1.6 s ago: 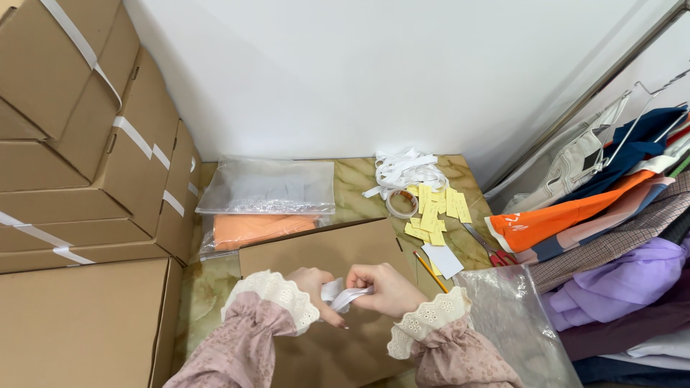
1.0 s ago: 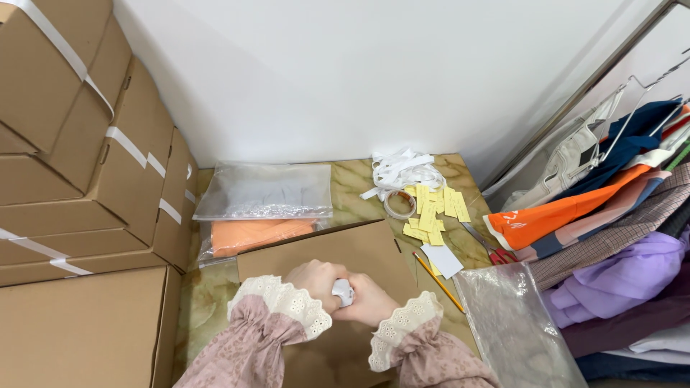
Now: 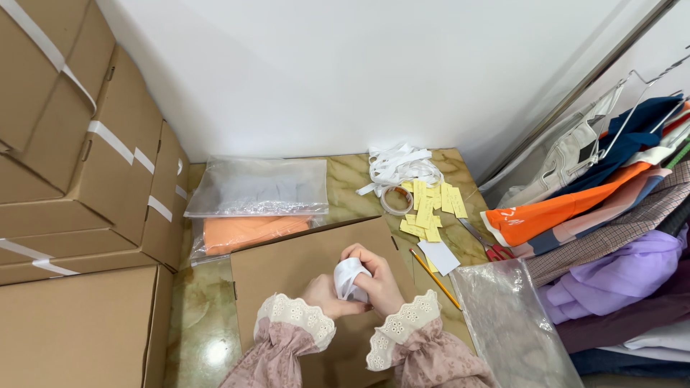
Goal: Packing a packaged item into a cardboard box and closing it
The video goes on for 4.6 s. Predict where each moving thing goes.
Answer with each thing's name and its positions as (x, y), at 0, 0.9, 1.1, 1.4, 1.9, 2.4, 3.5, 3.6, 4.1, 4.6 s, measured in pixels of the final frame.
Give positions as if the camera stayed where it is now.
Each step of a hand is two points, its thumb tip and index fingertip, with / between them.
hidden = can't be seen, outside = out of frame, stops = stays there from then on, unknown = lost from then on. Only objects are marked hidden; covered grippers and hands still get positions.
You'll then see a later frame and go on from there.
white ribbon bundle: (349, 278) (363, 260) (369, 261) (384, 232) (395, 151) (379, 148) hidden hidden hidden hidden
brown cardboard mailer box: (320, 302) (320, 302) (320, 302) (320, 302) (320, 302) (320, 302) (337, 331) (338, 332) (335, 320) (339, 267)
left hand: (368, 308)/(353, 303) (353, 282)/(348, 288) (364, 281)/(357, 282) (352, 270)/(336, 255) (315, 266)/(295, 244) (315, 267)/(296, 245) (246, 333)/(232, 339) (240, 324)/(237, 335) (229, 272)/(224, 289) (165, 300)/(174, 279)
right hand: (348, 275)/(352, 275) (350, 271)/(351, 264) (362, 266)/(362, 267) (393, 221)/(394, 229) (395, 150)/(399, 157) (403, 166)/(410, 165) (405, 305)/(408, 297) (409, 298)/(421, 297) (395, 246)/(405, 253) (485, 241)/(448, 226)

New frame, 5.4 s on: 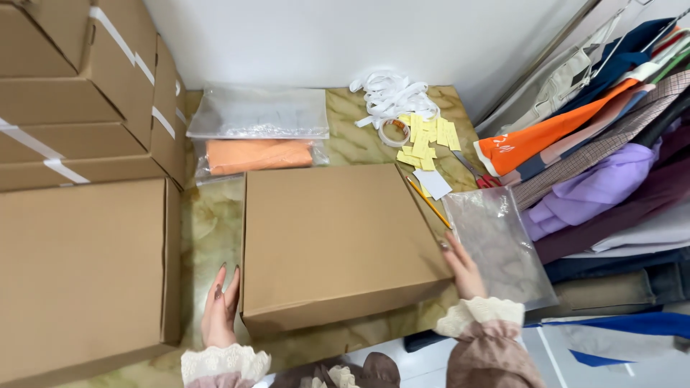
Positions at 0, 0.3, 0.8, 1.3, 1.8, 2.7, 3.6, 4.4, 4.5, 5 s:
brown cardboard mailer box: (336, 242) (337, 237) (342, 239) (350, 249) (365, 259) (339, 149) (326, 143) (317, 132) stops
left hand: (212, 287)/(224, 269) (250, 298)/(247, 281) (272, 299)/(255, 306) (272, 306)/(257, 311) (280, 300)/(267, 338) (251, 150)/(242, 154) (244, 132)/(241, 135) (256, 173)/(239, 149) (265, 187)/(255, 167) (291, 209)/(263, 208)
right hand: (445, 251)/(447, 234) (428, 256)/(434, 238) (419, 273)/(434, 271) (432, 272)/(443, 271) (451, 283)/(449, 281) (443, 112)/(480, 76) (412, 154)/(429, 134) (402, 182)/(408, 171) (393, 190)/(399, 175) (372, 200)/(394, 188)

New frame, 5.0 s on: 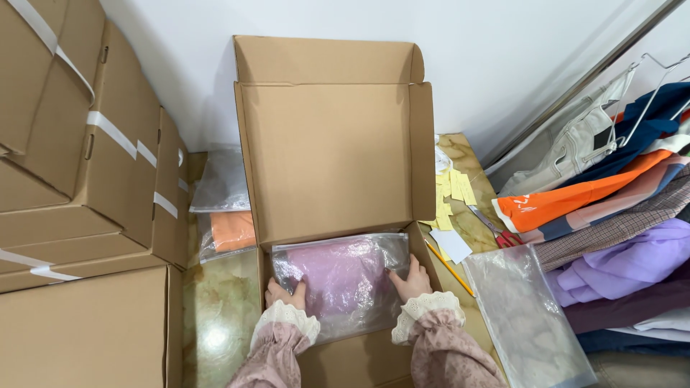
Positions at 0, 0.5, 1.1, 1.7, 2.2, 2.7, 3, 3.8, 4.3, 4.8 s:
brown cardboard mailer box: (337, 228) (337, 228) (337, 228) (337, 228) (337, 228) (337, 228) (344, 223) (355, 223) (403, 323) (408, 350)
pink garment in clear plastic bag: (341, 282) (342, 285) (431, 303) (528, 318) (519, 323) (534, 295) stops
left hand: (303, 282)/(271, 280) (299, 283)/(295, 287) (386, 274)/(378, 282) (506, 268)/(506, 270) (478, 262)/(466, 243) (294, 191)/(265, 167) (255, 196)/(238, 206) (256, 243)/(258, 249) (298, 371)/(230, 343) outside
right hand: (391, 272)/(413, 255) (390, 268)/(400, 274) (507, 314)/(506, 308) (557, 369)/(560, 367) (575, 382)/outside (450, 205)/(466, 190) (407, 166)/(413, 169) (436, 203)/(429, 209) (479, 288)/(490, 254) (518, 365)/(503, 321)

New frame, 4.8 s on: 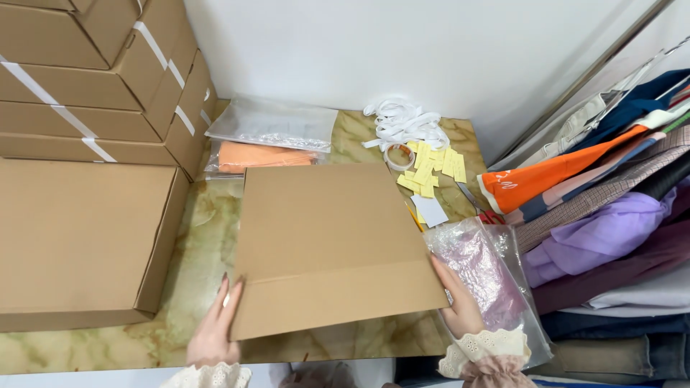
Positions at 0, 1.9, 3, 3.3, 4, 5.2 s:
brown cardboard mailer box: (332, 248) (319, 224) (319, 220) stops
left hand: (231, 344)/(240, 280) (196, 198)/(192, 191) (187, 185)/(182, 207) (185, 185)/(179, 208) (189, 181)/(179, 199) (193, 182)/(189, 155)
right hand: (444, 303)/(435, 257) (439, 202)/(442, 174) (446, 185)/(453, 207) (441, 187)/(451, 209) (442, 184)/(451, 204) (440, 193)/(445, 207)

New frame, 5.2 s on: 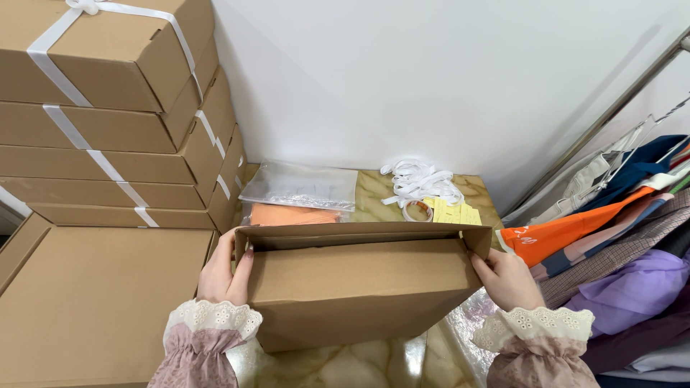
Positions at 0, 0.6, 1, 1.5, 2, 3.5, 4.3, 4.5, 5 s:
brown cardboard mailer box: (361, 282) (364, 285) (365, 285) (356, 285) (362, 295) (343, 311) (340, 300) (342, 304) (347, 310)
left hand: (249, 254)/(245, 228) (239, 259)/(262, 248) (252, 268)/(260, 250) (302, 265)/(291, 240) (289, 265)/(269, 254) (315, 358)/(296, 325) (294, 318)/(268, 293) (289, 328)/(266, 303) (279, 329)/(255, 319)
right hand: (473, 257)/(478, 270) (468, 259)/(471, 221) (482, 281)/(475, 232) (339, 262)/(350, 232) (423, 254)/(440, 242) (374, 347)/(393, 313) (396, 308)/(423, 285) (400, 312)/(437, 291) (416, 329)/(425, 328)

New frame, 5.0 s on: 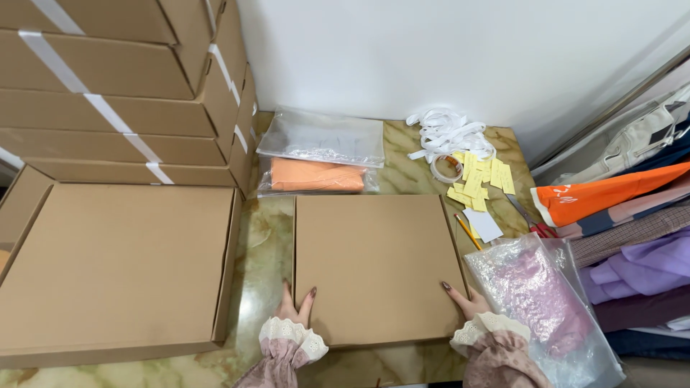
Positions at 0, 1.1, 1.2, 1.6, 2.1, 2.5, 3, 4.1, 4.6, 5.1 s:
brown cardboard mailer box: (377, 269) (388, 379) (392, 386) outside outside (83, 334) (103, 263) (104, 250) stops
left hand: (312, 290)/(283, 279) outside outside outside outside outside outside (44, 306)/(30, 266) (49, 301)/(38, 263) (147, 332)/(131, 295)
right hand: (448, 287)/(453, 285) outside outside outside outside/(290, 380) (182, 362)/(211, 324) (181, 289)/(213, 267) (184, 279)/(221, 255) (178, 282)/(214, 257) (210, 356)/(243, 311)

